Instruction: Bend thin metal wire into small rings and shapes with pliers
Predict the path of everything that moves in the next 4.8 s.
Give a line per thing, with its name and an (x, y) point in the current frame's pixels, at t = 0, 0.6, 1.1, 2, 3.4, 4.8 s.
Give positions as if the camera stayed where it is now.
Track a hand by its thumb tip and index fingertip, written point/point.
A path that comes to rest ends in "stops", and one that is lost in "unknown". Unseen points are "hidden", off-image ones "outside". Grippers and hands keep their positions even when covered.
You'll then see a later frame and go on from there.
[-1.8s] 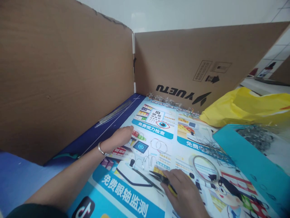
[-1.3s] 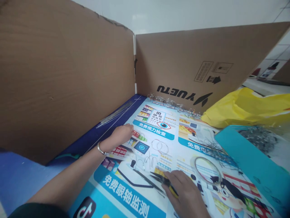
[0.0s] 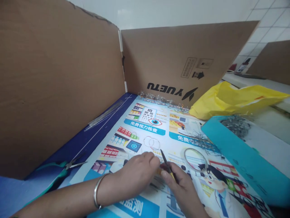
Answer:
yellow and black pliers: (168, 167) (175, 166) (171, 171) (171, 171) (164, 169) (161, 170)
thin bent wire piece: (141, 146) (165, 170) (163, 172) (164, 170) (152, 162) (151, 162)
left hand: (147, 167)/(154, 169) (160, 172)/(160, 172) (161, 171)/(161, 175) (164, 169)/(158, 173) (154, 150)/(147, 153) (155, 152)/(149, 155)
right hand: (163, 170)/(160, 168) (168, 168)/(167, 174) (166, 172)/(166, 179) (163, 173)/(165, 180) (174, 170)/(167, 162) (172, 173)/(163, 164)

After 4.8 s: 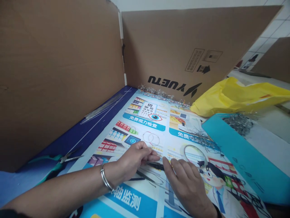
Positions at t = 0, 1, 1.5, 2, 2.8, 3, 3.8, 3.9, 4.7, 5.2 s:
yellow and black pliers: (160, 167) (159, 168) (160, 168) (159, 168) (159, 168) (159, 168) (159, 169) (159, 169) (159, 168) (163, 173)
thin bent wire piece: (151, 159) (151, 159) (151, 159) (151, 159) (150, 160) (151, 160) (150, 161) (150, 160) (152, 159) (151, 151)
left hand: (155, 148)/(148, 151) (154, 149)/(149, 152) (153, 149)/(149, 152) (153, 149)/(149, 152) (153, 150)/(148, 153) (154, 151)/(148, 153) (154, 152)/(149, 154) (154, 152)/(149, 154) (155, 150)/(150, 154) (155, 161)/(156, 165)
right hand: (172, 170)/(164, 160) (170, 170)/(163, 160) (170, 170)/(163, 161) (169, 171)/(163, 161) (169, 170)/(162, 161) (169, 171)/(162, 161) (170, 172)/(162, 162) (170, 172)/(162, 162) (166, 169)/(161, 162) (163, 174)/(158, 166)

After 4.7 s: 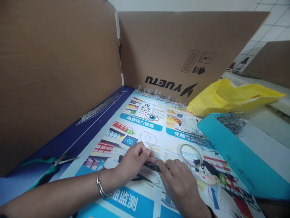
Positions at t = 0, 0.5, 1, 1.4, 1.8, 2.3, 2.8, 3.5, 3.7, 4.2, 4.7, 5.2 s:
yellow and black pliers: (156, 168) (160, 172) (157, 167) (158, 166) (158, 166) (163, 158) (161, 161) (162, 160) (162, 157) (162, 157) (165, 157) (161, 161)
thin bent wire piece: (149, 159) (148, 151) (147, 144) (126, 127) (125, 127) (126, 127) (126, 127) (127, 130) (130, 129) (149, 146) (149, 147) (148, 151)
left hand: (151, 150)/(146, 154) (151, 161)/(153, 165) (144, 141)/(145, 146) (124, 125)/(122, 129) (122, 125)/(122, 129) (123, 126)/(122, 129) (123, 127)/(123, 128) (124, 130)/(124, 132) (128, 128)/(127, 130) (149, 143)/(142, 147) (146, 149)/(143, 153) (143, 150)/(144, 154)
right hand: (162, 169)/(158, 162) (160, 173)/(155, 165) (157, 171)/(156, 164) (156, 170)/(157, 162) (157, 169)/(157, 162) (159, 163)/(162, 154) (159, 165)/(159, 155) (160, 162)/(160, 155) (160, 161)/(160, 154) (159, 160)/(160, 153) (163, 161)/(164, 153) (161, 166)/(159, 158)

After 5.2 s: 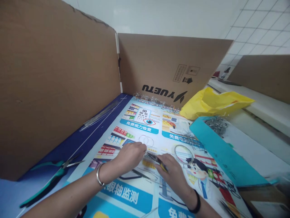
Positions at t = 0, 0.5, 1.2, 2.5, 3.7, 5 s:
yellow and black pliers: (158, 160) (158, 158) (160, 159) (159, 159) (159, 160) (162, 157)
left hand: (142, 150)/(143, 154) (143, 149)/(144, 153) (152, 151)/(150, 157) (152, 150)/(149, 156) (151, 151)/(149, 156) (145, 148)/(145, 153)
right hand: (157, 164)/(156, 157) (157, 162)/(156, 156) (158, 162)/(156, 159) (157, 162)/(155, 163) (156, 164)/(154, 163) (160, 159)/(158, 160)

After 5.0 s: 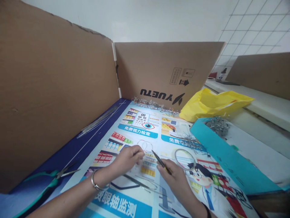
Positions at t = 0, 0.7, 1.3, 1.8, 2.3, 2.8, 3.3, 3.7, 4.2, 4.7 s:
yellow and black pliers: (161, 162) (163, 161) (164, 161) (166, 160) (164, 160) (167, 158) (165, 160) (164, 161) (166, 160) (170, 159)
thin wire ring: (142, 145) (142, 145) (142, 137) (153, 151) (151, 153) (154, 153) (153, 159) (154, 159) (153, 153) (150, 151)
left hand: (143, 154)/(142, 159) (136, 141)/(138, 141) (137, 135)/(139, 138) (152, 153)/(151, 151) (151, 153)/(150, 151) (153, 150)/(153, 153) (152, 154)/(153, 159) (152, 157)/(152, 162) (153, 152)/(150, 157) (149, 150)/(148, 155)
right hand: (158, 165)/(157, 166) (159, 163)/(157, 161) (160, 163)/(158, 161) (162, 161)/(159, 159) (161, 162)/(159, 161) (163, 159)/(161, 159) (162, 161)/(159, 160) (161, 162)/(159, 162) (162, 162)/(161, 160) (166, 162)/(166, 158)

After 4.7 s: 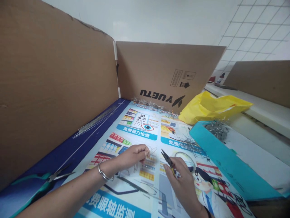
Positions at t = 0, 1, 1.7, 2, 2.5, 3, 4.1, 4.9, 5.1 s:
yellow and black pliers: (170, 162) (161, 166) (161, 165) (161, 165) (161, 164) (161, 164) (162, 164) stops
thin wire ring: (151, 154) (151, 160) (151, 160) (150, 160) (151, 159) (151, 159) (153, 158) stops
left hand: (149, 153)/(148, 158) (150, 159)/(147, 166) (150, 160)/(146, 167) (150, 160)/(146, 166) (149, 160)/(148, 165) (150, 160)/(149, 164) (150, 161)/(148, 164) (151, 161)/(150, 166) (152, 160)/(150, 166)

